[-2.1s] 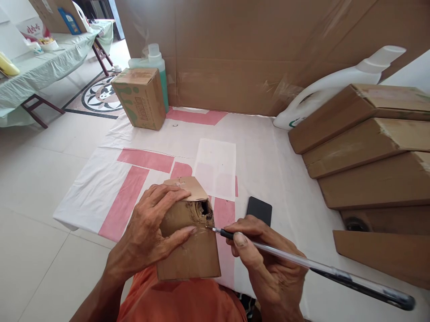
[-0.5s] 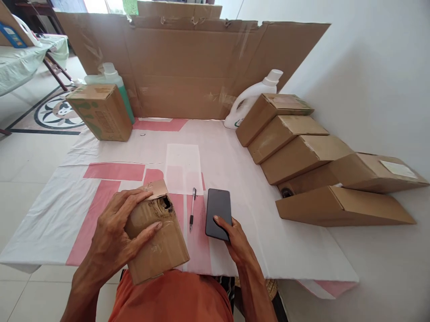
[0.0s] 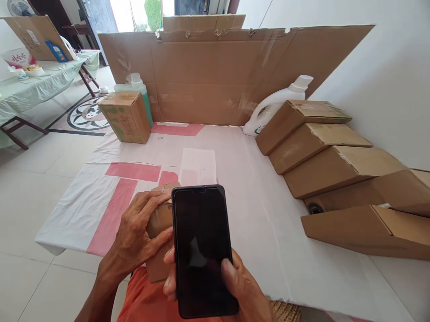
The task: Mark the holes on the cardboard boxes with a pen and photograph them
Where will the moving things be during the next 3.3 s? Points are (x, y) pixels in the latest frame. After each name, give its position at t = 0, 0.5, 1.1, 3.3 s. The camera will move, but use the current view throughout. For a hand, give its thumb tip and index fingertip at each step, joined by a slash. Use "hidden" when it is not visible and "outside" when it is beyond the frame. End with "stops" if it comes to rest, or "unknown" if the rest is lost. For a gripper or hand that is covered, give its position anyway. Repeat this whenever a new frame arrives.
black smartphone: (204, 250) (177, 266) (232, 215) (234, 217)
small cardboard box with torn corner: (161, 233) (168, 201) (172, 232) (159, 192)
left hand: (172, 221)/(172, 200) (166, 217)/(173, 195) (171, 212)/(169, 188) (123, 190)/(136, 177)
right hand: (223, 252)/(177, 241) (194, 235)/(153, 267) (241, 203)/(248, 223) (184, 199)/(175, 194)

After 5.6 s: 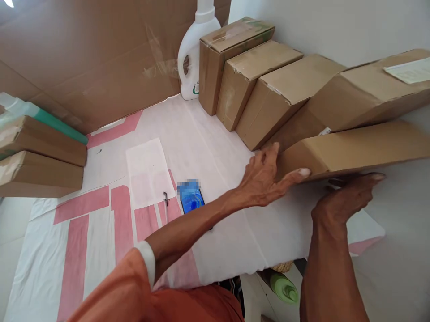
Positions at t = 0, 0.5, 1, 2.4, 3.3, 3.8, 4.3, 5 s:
flat cardboard box with printed text and hole: (349, 154) (182, 213) (63, 262) outside (91, 302) (104, 309) (88, 313) (89, 313)
left hand: (309, 166)/(273, 142) (162, 207)/(177, 168) unknown
right hand: (377, 178)/(339, 174) (244, 199)/(243, 185) (135, 236)/(138, 224) (108, 238)/(118, 207) (125, 233)/(130, 218) (132, 241)/(137, 219) (127, 238)/(139, 225) (128, 241)/(137, 223)

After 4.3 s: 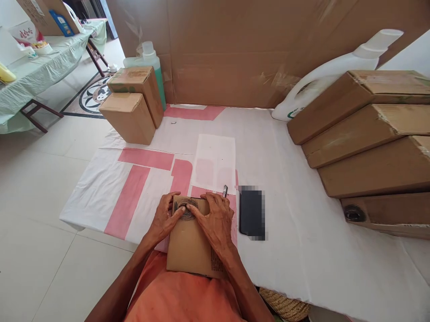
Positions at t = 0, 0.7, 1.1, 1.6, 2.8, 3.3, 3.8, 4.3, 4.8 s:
black and clear pen: (225, 192) (225, 192) (223, 196) (260, 207) (229, 203) (227, 177) (221, 179) stops
black smartphone: (253, 213) (253, 213) (253, 213) (253, 213) (253, 213) (253, 213) (253, 207) (273, 219) (211, 223)
flat cardboard box with printed text and hole: (193, 240) (192, 239) (196, 237) (200, 239) (201, 240) (203, 237) (203, 237) (206, 239) (236, 223)
left hand: (183, 206)/(180, 194) (181, 206)/(179, 193) (181, 211)/(175, 193) (188, 222)/(178, 192) (190, 221)/(183, 191) (189, 217)/(181, 191) (191, 219)/(179, 190) (195, 218)/(184, 197) (205, 218)/(193, 192)
right hand: (190, 202)/(199, 197) (188, 205)/(199, 195) (226, 206)/(227, 211) (234, 202)/(235, 202) (215, 198)/(211, 199) (223, 184)/(227, 187) (239, 215)/(257, 213) (262, 221)/(257, 216) (230, 218)/(195, 221)

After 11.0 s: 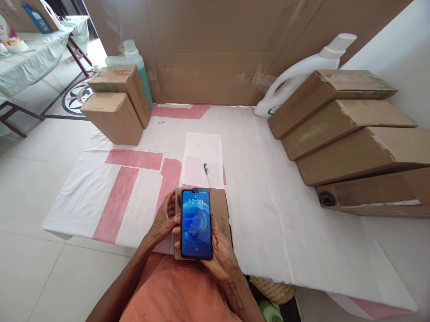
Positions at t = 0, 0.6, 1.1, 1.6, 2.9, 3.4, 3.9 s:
black smartphone: (196, 224) (230, 220) (248, 215) stops
flat cardboard box with printed text and hole: (220, 216) (188, 221) (179, 213) (179, 214) (112, 140) stops
long cardboard box with white label and hole: (378, 193) (378, 193) (378, 193) (378, 193) (378, 193) (378, 193) (408, 178)
left hand: (186, 216)/(177, 191) (177, 206)/(170, 189) (164, 198)/(158, 186) (148, 210)/(148, 198) (86, 141)/(82, 141) (243, 180)/(232, 162) (327, 170)/(311, 160)
right hand: (208, 212)/(184, 212) (249, 211)/(220, 208) (250, 208)/(249, 213) (241, 220)/(255, 207) (142, 151)/(144, 146) outside unknown

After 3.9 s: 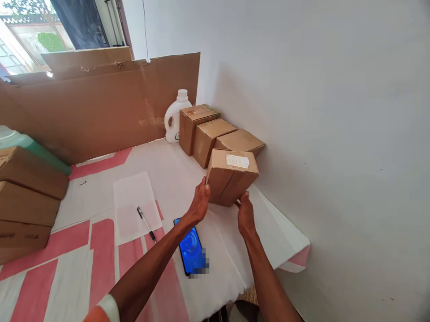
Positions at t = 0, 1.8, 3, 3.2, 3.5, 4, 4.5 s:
black and clear pen: (146, 224) (146, 224) (146, 224) (146, 224) (146, 224) (138, 222) (156, 232)
long cardboard box with white label and hole: (231, 176) (67, 287) outside outside outside outside outside
left hand: (206, 182)/(204, 174) (106, 313)/(93, 267) (93, 264)/(97, 242) (104, 260)/(111, 241) (101, 260)/(110, 245) (103, 270)/(108, 244) (110, 284)/(110, 244)

